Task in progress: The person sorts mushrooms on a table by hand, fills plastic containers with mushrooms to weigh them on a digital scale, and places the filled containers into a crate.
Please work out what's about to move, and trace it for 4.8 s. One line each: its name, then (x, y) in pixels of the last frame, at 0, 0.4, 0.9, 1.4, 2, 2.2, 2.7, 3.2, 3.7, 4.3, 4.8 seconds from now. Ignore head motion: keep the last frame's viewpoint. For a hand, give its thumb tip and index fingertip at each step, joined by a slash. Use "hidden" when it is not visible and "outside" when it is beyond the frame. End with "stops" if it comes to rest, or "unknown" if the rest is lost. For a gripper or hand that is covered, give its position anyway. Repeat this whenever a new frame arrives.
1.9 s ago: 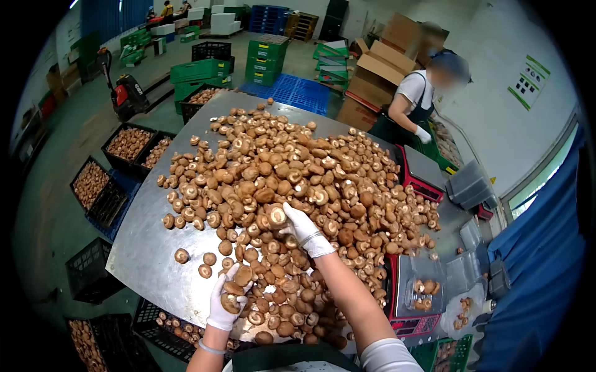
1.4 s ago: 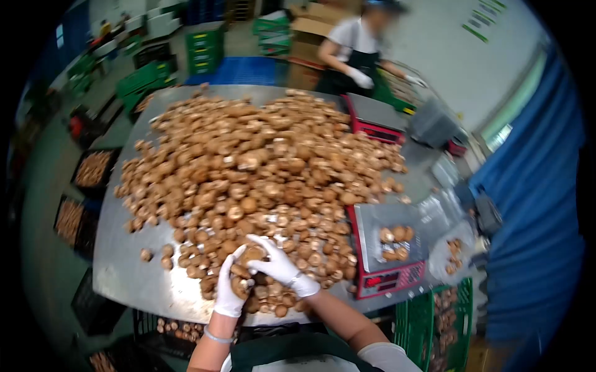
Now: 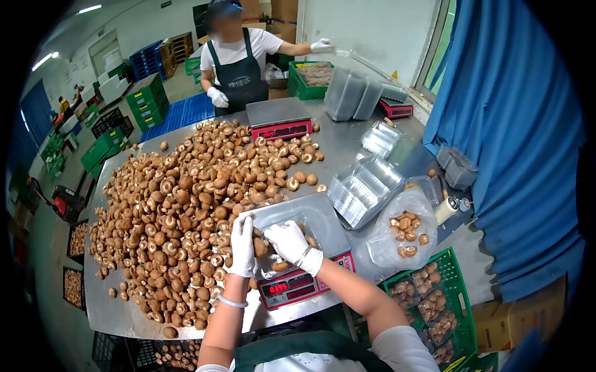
handful of brown mushrooms: (260, 246) (267, 246) (273, 246) (273, 246) hidden hidden hidden hidden hidden hidden hidden
brown shiitake mushroom: hidden hidden hidden hidden hidden hidden (195, 266) (197, 278) (220, 294) (284, 232) (284, 232)
left hand: (249, 219)/(253, 215) (257, 219)/(260, 216) (210, 247)/(211, 238) (197, 298)/(194, 291) (194, 306)/(190, 299) (187, 282)/(182, 277) (182, 271)/(188, 269) (188, 284)/(198, 286) (166, 260)/(156, 249) (177, 273)/(169, 261) (206, 260)/(204, 253)
right hand: (268, 242)/(267, 239) (276, 237)/(276, 237) (351, 291)/(355, 293) (310, 249)/(309, 245) (256, 240)/(254, 240) (238, 289)/(239, 285) (220, 294)/(216, 287) (191, 289)/(185, 266) (218, 298)/(215, 287) (307, 244)/(312, 219) (340, 248)/(338, 235)

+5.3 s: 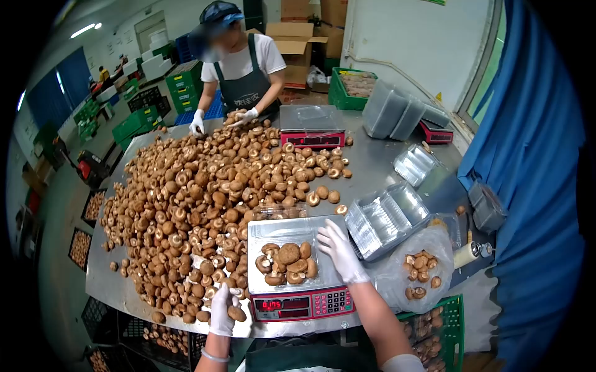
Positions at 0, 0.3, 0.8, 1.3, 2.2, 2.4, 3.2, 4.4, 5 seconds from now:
clear plastic clamshell container: (286, 260) (285, 261) (281, 259) (426, 343) outside (423, 354) hidden hidden hidden
clear plastic clamshell container: hidden hidden hidden hidden hidden hidden (382, 221) (291, 265) (288, 263)
brown shiitake mushroom: (237, 313) (246, 314) (247, 310) (308, 326) (306, 301) (296, 295) (258, 302) hidden hidden
brown shiitake mushroom: hidden hidden hidden hidden hidden hidden hidden (152, 318) (139, 305)
left hand: (221, 283)/(236, 293) (242, 282)/(253, 284) (251, 284)/(251, 284) (311, 307)/(320, 318) (287, 279)/(312, 287) (278, 281)/(302, 282) (252, 304)/(256, 288) (146, 325)/(138, 319) (130, 303)/(140, 297)
right hand: (332, 228)/(326, 222) (311, 244)/(314, 226) (319, 275)/(317, 279) (457, 350)/(454, 351) outside (441, 335)/(444, 332) (381, 236)/(387, 239) (239, 288)/(239, 285) (163, 276)/(165, 271)

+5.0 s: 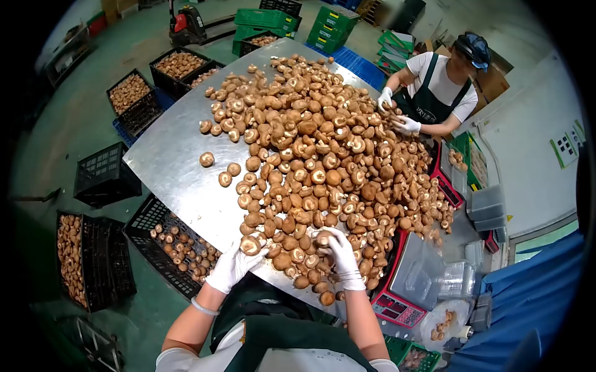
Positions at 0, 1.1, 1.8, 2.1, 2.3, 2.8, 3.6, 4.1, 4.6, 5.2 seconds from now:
brown shiitake mushroom: (323, 240) (419, 284) stops
left hand: (236, 236)/(255, 235) (304, 224)/(306, 209) (192, 201)/(184, 184) (285, 178)/(280, 157) (313, 198)/(306, 173) (279, 166)/(279, 149) (252, 102)/(253, 102) (299, 131)/(303, 125) (334, 169)/(343, 169) (268, 282)/(274, 262)
right hand: (328, 237)/(325, 229) (396, 263)/(406, 256) (355, 211)/(364, 198) (320, 176)/(332, 154) (308, 192)/(317, 173) (335, 235)/(344, 216) (334, 236)/(349, 217) (333, 233)/(348, 214) (344, 237)/(359, 220) (320, 200)/(321, 186)

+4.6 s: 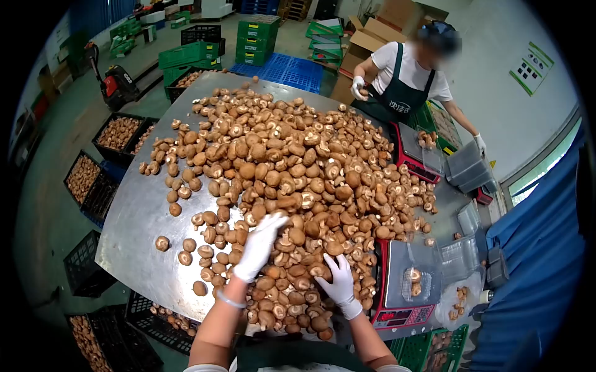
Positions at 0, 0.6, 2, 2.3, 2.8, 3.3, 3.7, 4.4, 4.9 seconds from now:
pair of brown mushrooms: hidden hidden (336, 295) (413, 282) (422, 282) (431, 282) stops
brown shiitake mushroom: hidden hidden (292, 310) (311, 310) (191, 338) hidden hidden hidden hidden
handful of brown mushrooms: hidden hidden hidden hidden hidden hidden (195, 293) (176, 274) (209, 295)
left hand: (275, 227)/(287, 218) (262, 339)/(259, 321) (294, 321)/(288, 301) (306, 313)/(307, 300) (197, 337)/(180, 330) (203, 295)/(193, 282) (194, 296)/(189, 286) (168, 272)/(174, 263) (207, 282)/(213, 268)
right hand: (317, 278)/(327, 256) (277, 255)/(272, 242) (355, 286)/(333, 276) (424, 276)/(432, 263) (416, 280)/(420, 267) (276, 324)/(268, 303) (207, 300)/(194, 273) (253, 264)/(252, 256) (254, 234)/(255, 224)

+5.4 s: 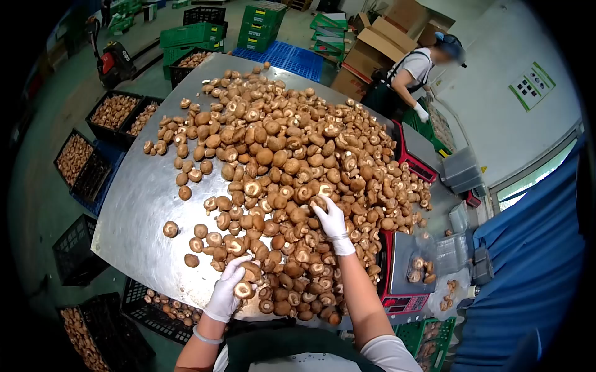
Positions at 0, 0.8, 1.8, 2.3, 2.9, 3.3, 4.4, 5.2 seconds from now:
handful of brown mushrooms: (247, 282) (250, 276) (241, 273) (327, 295) (433, 269) (439, 275) hidden hidden
pair of brown mushrooms: hidden hidden (296, 194) (382, 263) (452, 261) (447, 269) hidden hidden
pair of brown mushrooms: hidden hidden hidden hidden hidden hidden (364, 245) (359, 276)
left hand: (240, 267)/(249, 259) (242, 257)/(267, 258) (220, 254)/(248, 254) (318, 271)/(335, 278) (436, 270)/(432, 259) (444, 279)/(438, 262) (253, 273)/(237, 259) (356, 278)/(352, 258)
right hand: (312, 208)/(320, 194) (273, 166)/(275, 154) (312, 183)/(283, 181) (393, 252)/(371, 243) (456, 262)/(448, 256) (441, 276)/(454, 260) (373, 238)/(364, 234) (367, 267)/(354, 262)

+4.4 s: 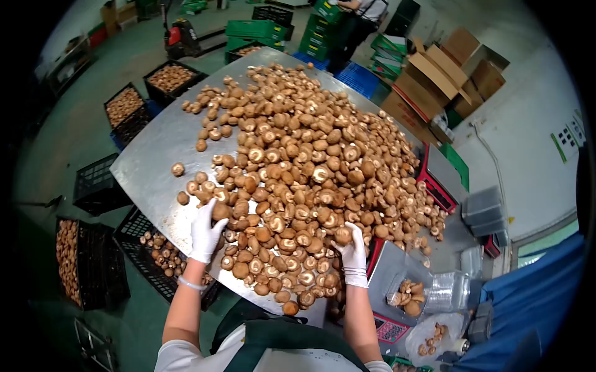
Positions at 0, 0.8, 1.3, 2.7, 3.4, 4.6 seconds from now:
pair of brown mushrooms: (342, 235) (327, 267) (440, 309) hidden hidden hidden
brown shiitake mushroom: hidden hidden hidden (344, 304) (384, 316) (401, 313)
left hand: (225, 221)/(215, 201) (317, 260)/(319, 238) (414, 298)/(425, 282) (343, 281)/(347, 294) (396, 307)/(397, 301) (399, 299)/(409, 309)
right hand: (353, 231)/(345, 225) (338, 260)/(327, 251) (458, 307)/(450, 292) (440, 277)/(442, 270) (418, 310)/(413, 311) (454, 312)/(461, 308)

